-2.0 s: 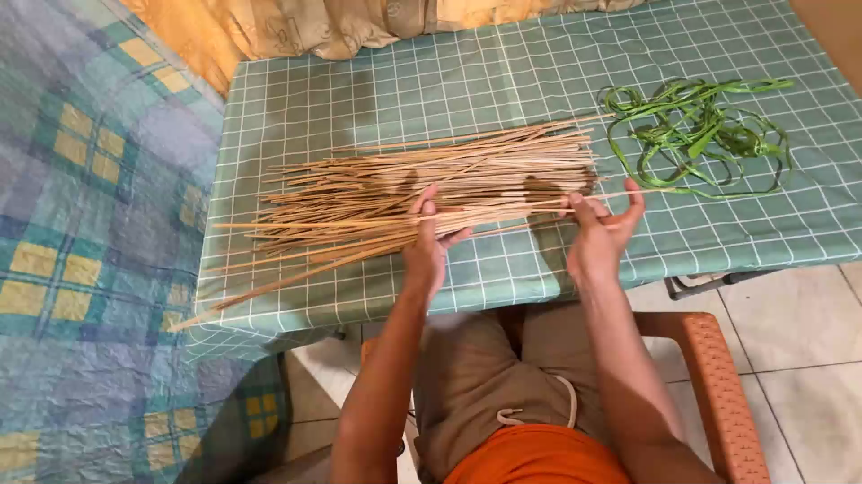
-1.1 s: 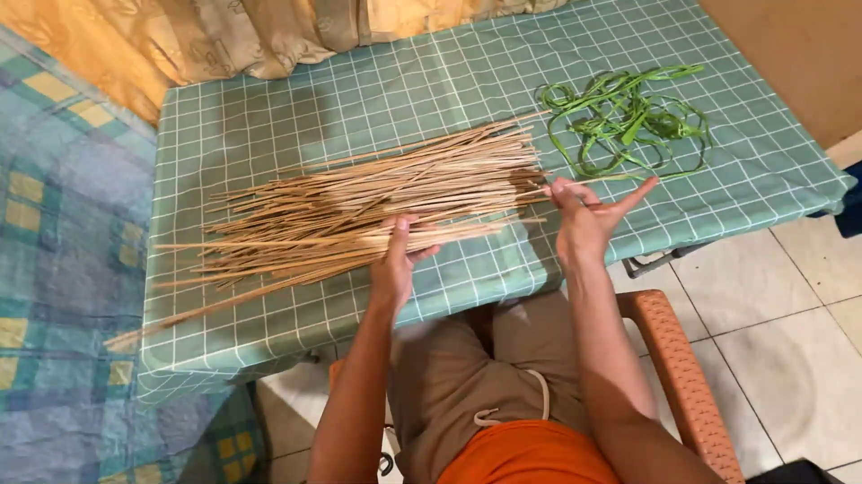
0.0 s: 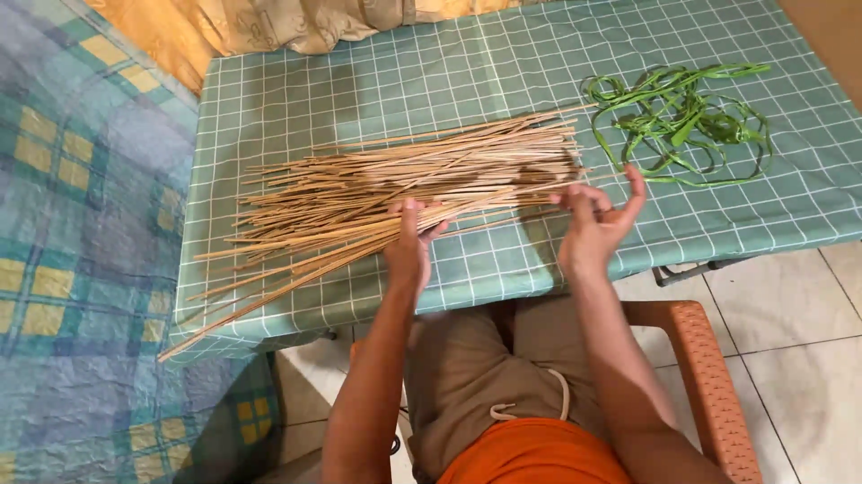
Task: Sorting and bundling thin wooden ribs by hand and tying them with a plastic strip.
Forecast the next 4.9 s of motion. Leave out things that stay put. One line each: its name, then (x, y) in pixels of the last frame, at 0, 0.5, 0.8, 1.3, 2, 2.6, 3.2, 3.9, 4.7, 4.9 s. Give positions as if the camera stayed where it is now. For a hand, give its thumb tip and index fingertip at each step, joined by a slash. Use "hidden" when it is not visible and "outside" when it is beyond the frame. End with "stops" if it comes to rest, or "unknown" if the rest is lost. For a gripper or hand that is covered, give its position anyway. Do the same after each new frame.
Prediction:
thin wooden rib: hidden hidden hidden hidden (487, 199) (460, 210) (427, 210) hidden hidden hidden
left hand: (411, 206)/(419, 211) (420, 203)/(427, 210) (404, 202)/(424, 215) (403, 202)/(423, 216) (436, 206)/(456, 220) (445, 208)/(454, 195) (414, 200)/(425, 201) (423, 206)/(434, 209) (421, 203)/(435, 209) (417, 202)/(429, 208)
right hand: (576, 187)/(636, 167) (513, 216)/(533, 183) (527, 199)/(521, 188) (529, 215)/(524, 204) (583, 200)/(577, 200) (550, 207)/(543, 211) (569, 194)/(592, 163) (530, 198)/(533, 186) (531, 150)/(526, 135) (539, 98)/(528, 89)

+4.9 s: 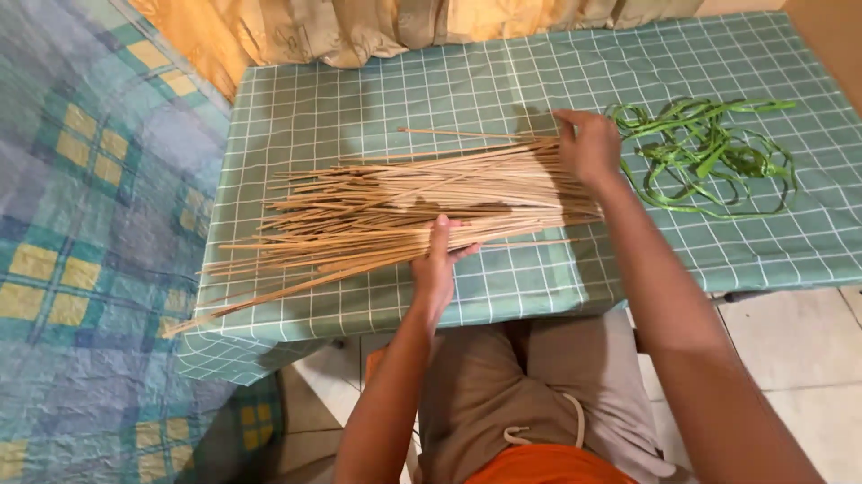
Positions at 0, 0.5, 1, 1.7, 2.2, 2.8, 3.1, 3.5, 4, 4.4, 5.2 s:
thin wooden rib: (488, 136) (482, 139) (477, 143) (462, 119) (454, 204) hidden hidden hidden hidden hidden hidden
thin wooden rib: hidden hidden hidden hidden hidden hidden hidden hidden hidden (488, 177) (439, 225)
left hand: (441, 219)/(452, 225) (439, 217)/(450, 224) (439, 222)/(449, 228) (442, 215)/(451, 204) (448, 217)/(452, 201) (447, 220)/(446, 221) (443, 220)/(447, 222) (459, 227)/(461, 230) (442, 222)/(453, 227) (449, 222)/(458, 212) (439, 217)/(440, 218)
right hand: (565, 124)/(553, 115) (560, 137)/(557, 135) (536, 153)/(536, 134) (563, 132)/(552, 128) (586, 187)/(576, 182) (586, 205)/(588, 194) (592, 214)/(604, 186) (560, 205)/(555, 178) (541, 175)/(542, 174) (561, 182)/(556, 183) (584, 202)/(584, 192)

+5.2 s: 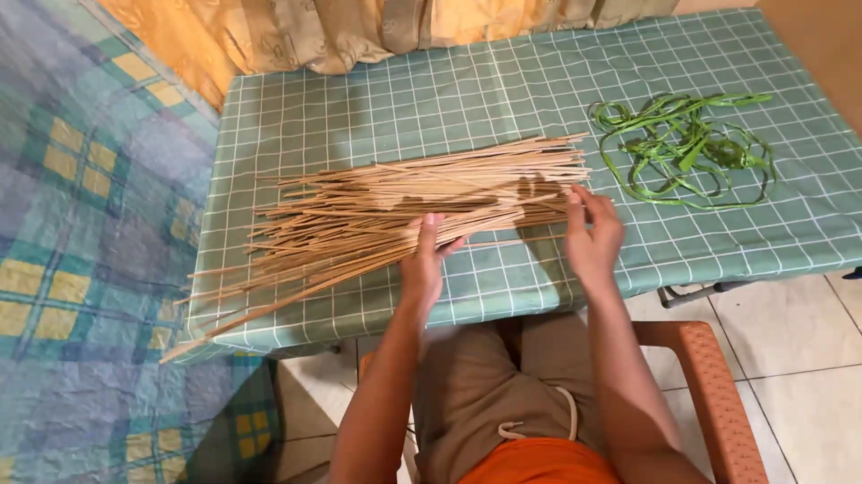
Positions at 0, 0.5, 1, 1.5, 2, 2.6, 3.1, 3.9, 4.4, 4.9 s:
few thin wooden ribs: hidden hidden (468, 187) (468, 176) (467, 175) (438, 221) hidden hidden hidden hidden
left hand: (430, 218)/(431, 219) (434, 222)/(440, 223) (425, 221)/(435, 222) (437, 218)/(446, 213) (447, 219)/(449, 203) (448, 225)/(443, 219) (437, 222)/(436, 217) stops
right hand: (572, 199)/(572, 189) (536, 210)/(527, 209) (554, 221)/(553, 210) (589, 211)/(579, 204) (574, 208)/(565, 209) (536, 229)/(522, 231) (558, 213)/(569, 188) (568, 205)/(591, 177) (560, 206)/(577, 190) (554, 206)/(555, 201)

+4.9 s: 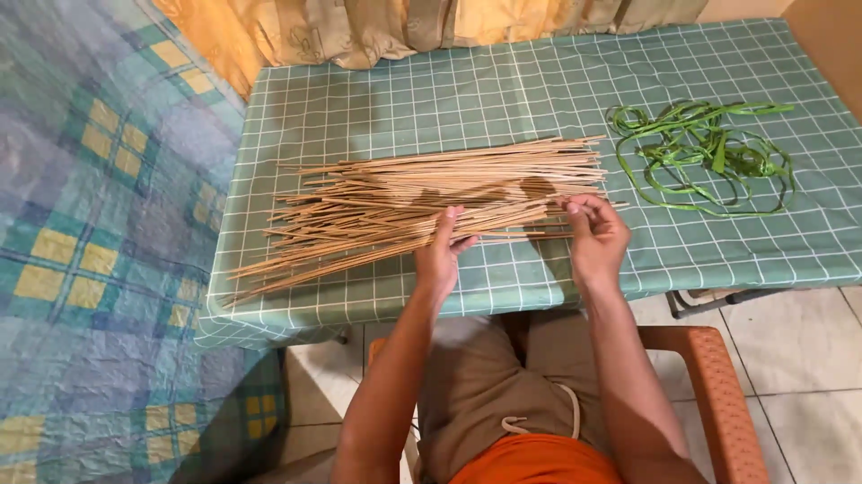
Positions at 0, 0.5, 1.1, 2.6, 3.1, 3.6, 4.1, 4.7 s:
bundle of thin wooden ribs: (397, 238) (397, 239) (399, 239) (414, 253) (397, 242) (396, 242) (395, 244) (384, 243)
few thin wooden ribs: hidden hidden hidden hidden hidden hidden (476, 194) (485, 137)
left hand: (451, 213)/(453, 211) (460, 217)/(457, 213) (458, 217)/(456, 218) (477, 227)/(498, 223) (446, 224)/(465, 218) (450, 228)/(468, 223) (478, 249)/(495, 252) (465, 230)/(484, 216)
right hand: (568, 203)/(570, 198) (594, 206)/(595, 189) (586, 208)/(581, 204) (588, 209)/(564, 203) (566, 222)/(564, 212) (567, 240)/(556, 230) (583, 215)/(579, 213) (599, 200)/(585, 190)

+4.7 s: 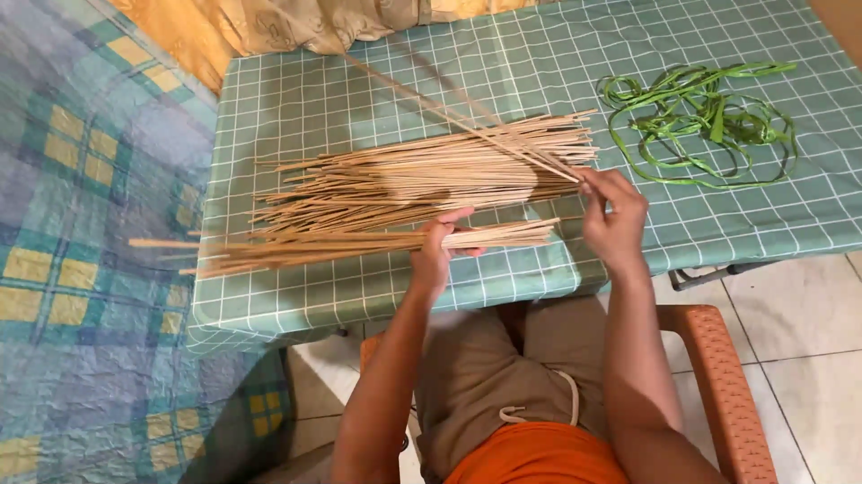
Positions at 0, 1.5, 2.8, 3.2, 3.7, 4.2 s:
left hand: (450, 225)/(470, 208) (439, 214)/(447, 216) (424, 210)/(438, 210) (444, 212)/(452, 199) (455, 217)/(461, 197) (449, 208)/(462, 211)
right hand: (588, 185)/(573, 175) (567, 179)/(563, 182) (560, 194)/(553, 192) (552, 222)/(552, 217) (594, 193)/(580, 190) (537, 209)/(535, 195)

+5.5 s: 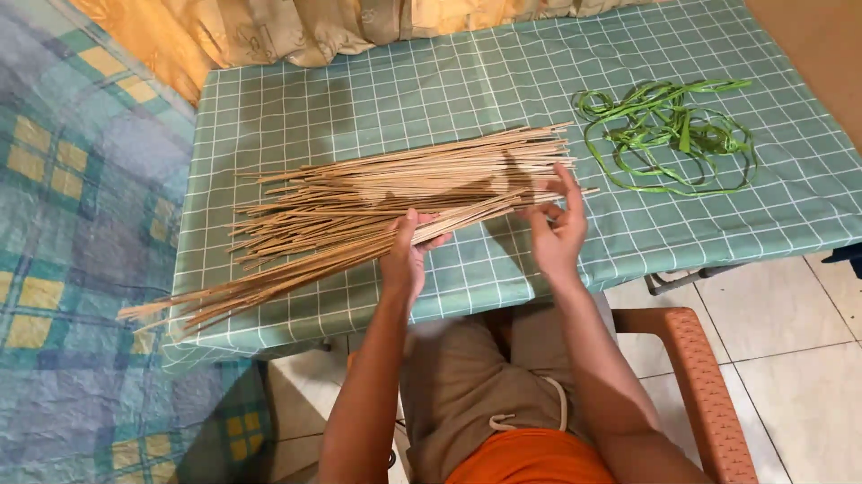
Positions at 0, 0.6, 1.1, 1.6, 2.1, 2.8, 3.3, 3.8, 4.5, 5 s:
bundle of thin wooden ribs: (350, 255) (366, 268) (396, 271) (384, 265) (359, 257) (359, 255) (346, 255) (347, 244) (346, 257) (346, 255)
few thin wooden ribs: hidden hidden hidden hidden hidden (452, 186) (434, 215) hidden hidden hidden
left hand: (411, 211)/(430, 220) (441, 222)/(459, 234) (453, 232)/(483, 219) (452, 236)/(467, 221) (422, 232)/(434, 228) (432, 233)/(443, 229) (432, 228)/(438, 218) (425, 215)/(448, 215) (407, 222)/(432, 221) (406, 215)/(429, 216)
right hand: (535, 211)/(564, 164) (525, 195)/(513, 175) (594, 206)/(554, 205) (564, 213)/(536, 208) (568, 200)/(558, 181) (558, 201)/(549, 189) (546, 209)/(539, 212) (540, 226)/(533, 234) (589, 186)/(563, 176) (599, 177)/(591, 167)

